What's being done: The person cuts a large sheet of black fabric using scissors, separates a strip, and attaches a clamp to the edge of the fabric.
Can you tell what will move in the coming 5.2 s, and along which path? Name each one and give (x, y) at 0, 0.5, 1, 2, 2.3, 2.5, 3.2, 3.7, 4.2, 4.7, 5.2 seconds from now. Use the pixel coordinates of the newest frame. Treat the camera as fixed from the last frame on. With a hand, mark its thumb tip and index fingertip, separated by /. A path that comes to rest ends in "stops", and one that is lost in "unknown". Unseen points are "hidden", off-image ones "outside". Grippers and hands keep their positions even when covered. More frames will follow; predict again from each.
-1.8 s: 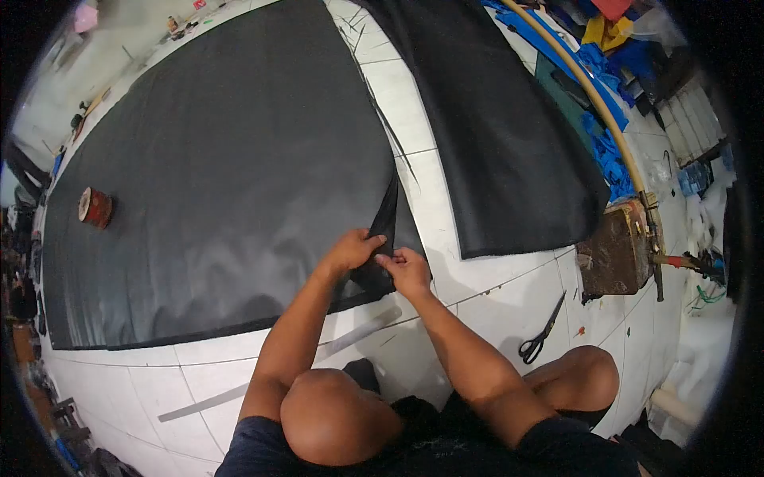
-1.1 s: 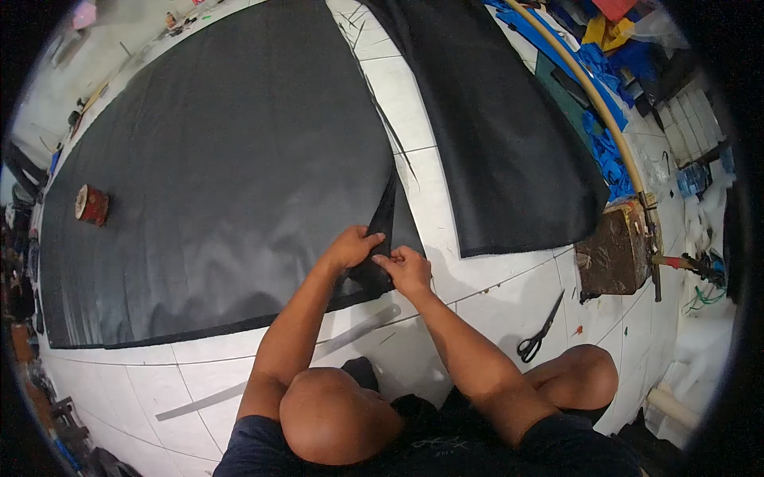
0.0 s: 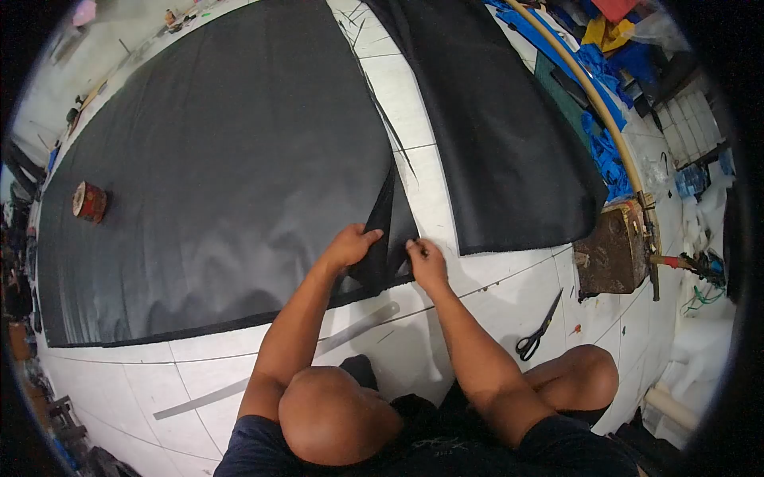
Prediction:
right hand: (405, 246)/(414, 253) (383, 254)/(396, 262) (384, 248)/(403, 244) (378, 256)/(394, 263) (407, 243)/(412, 254) (408, 235)/(426, 234) (410, 234)/(427, 234) (406, 241)/(417, 249) (383, 255)/(397, 265) (377, 255)/(394, 254) (422, 235)/(438, 237)

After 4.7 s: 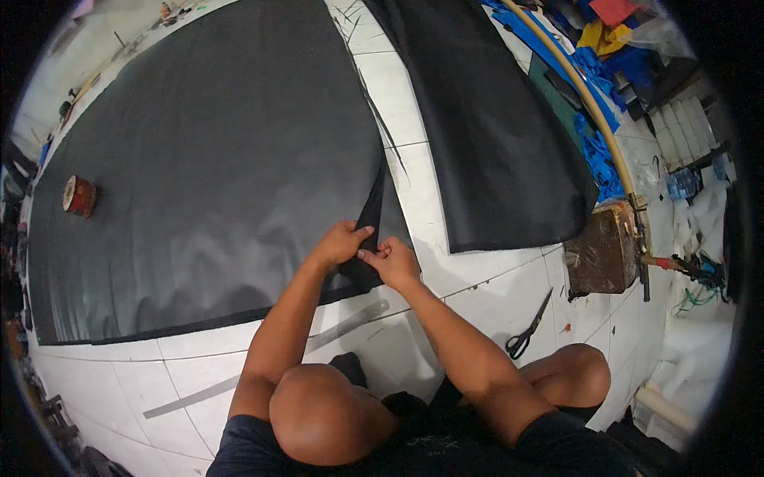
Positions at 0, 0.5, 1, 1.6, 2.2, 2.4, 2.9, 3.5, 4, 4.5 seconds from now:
right hand: (367, 252)/(384, 250) (413, 232)/(428, 234) (383, 247)/(393, 255) (372, 251)/(386, 250) (368, 253)/(381, 258) (382, 249)/(392, 258) (367, 250)/(382, 253) (365, 254)/(381, 258) (398, 232)/(417, 228) (397, 237)/(408, 240)

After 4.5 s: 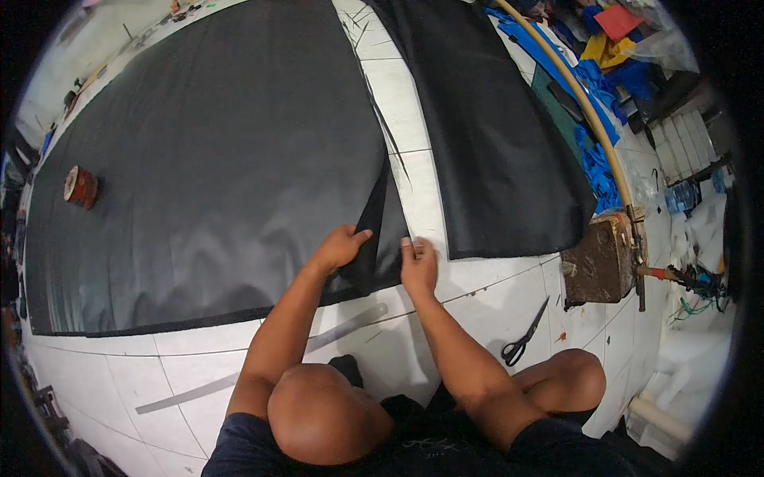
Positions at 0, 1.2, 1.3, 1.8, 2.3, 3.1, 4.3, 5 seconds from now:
right hand: (399, 242)/(409, 245) (383, 250)/(393, 256) (400, 240)/(411, 242) (381, 248)/(393, 257) (369, 258)/(383, 260) (373, 256)/(385, 260) (365, 263)/(382, 262) (364, 257)/(381, 257)

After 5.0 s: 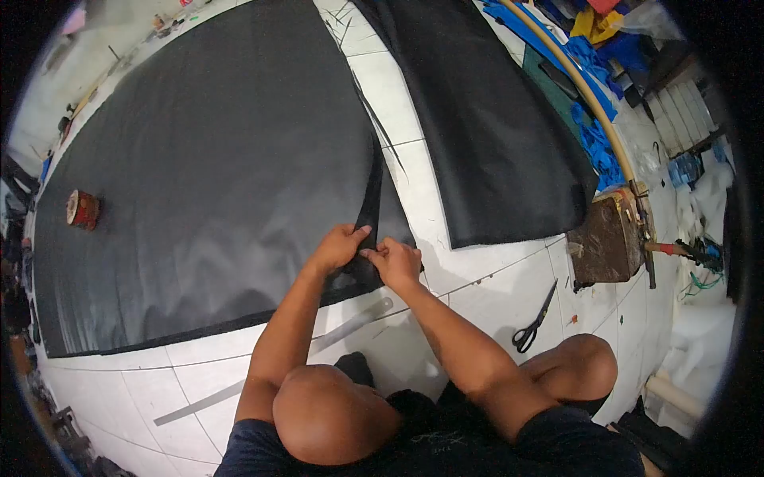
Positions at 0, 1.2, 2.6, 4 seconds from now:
right hand: (364, 253)/(381, 252) (384, 241)/(398, 250) (399, 227)/(422, 219) (370, 241)/(389, 228)

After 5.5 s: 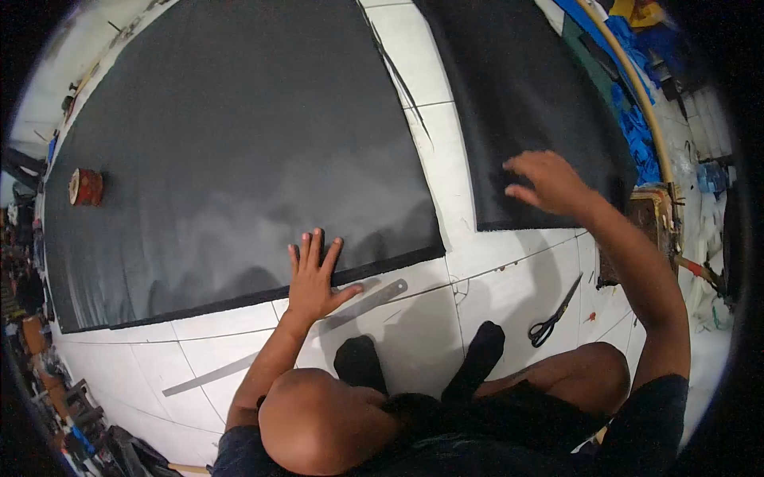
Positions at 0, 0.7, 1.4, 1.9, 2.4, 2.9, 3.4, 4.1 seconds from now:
large layered black fabric sheet: (227, 161) (174, 170) stops
left hand: (357, 282)/(338, 238) (362, 266)/(346, 221) unknown
right hand: (512, 193)/(510, 170) (543, 242)/(541, 221) unknown

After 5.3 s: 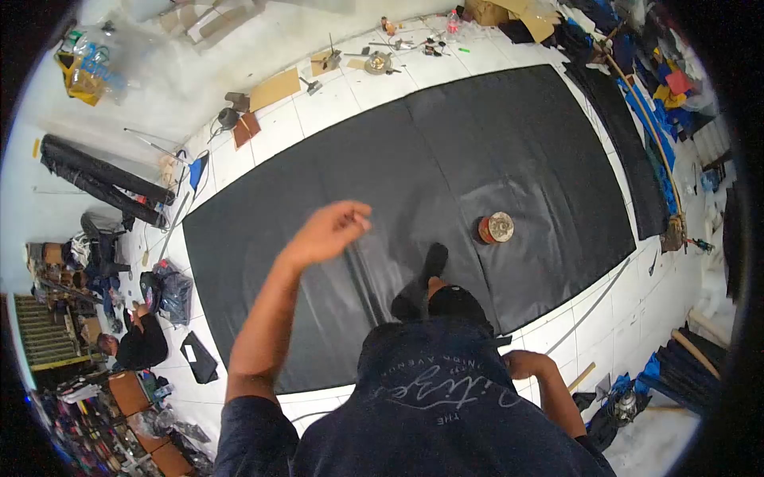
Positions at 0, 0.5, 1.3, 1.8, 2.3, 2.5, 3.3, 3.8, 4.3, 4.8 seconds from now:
left hand: (365, 229)/(366, 217) (427, 212)/(427, 204) (323, 157)/(319, 163) (379, 149)/(373, 153) (368, 199)/(362, 202) (397, 192)/(391, 196) (389, 192)/(380, 195) (392, 191)/(382, 192) (380, 193)/(371, 197) (416, 219)/(410, 216)
right hand: (500, 379)/(499, 372) (512, 325)/(506, 317) (394, 313)/(398, 307) (369, 321)/(376, 316) (377, 363)/(384, 357) (374, 366)/(382, 359) (376, 367)/(384, 356) (430, 343)/(433, 349) (475, 276)/(476, 285) (486, 225)/(489, 233)

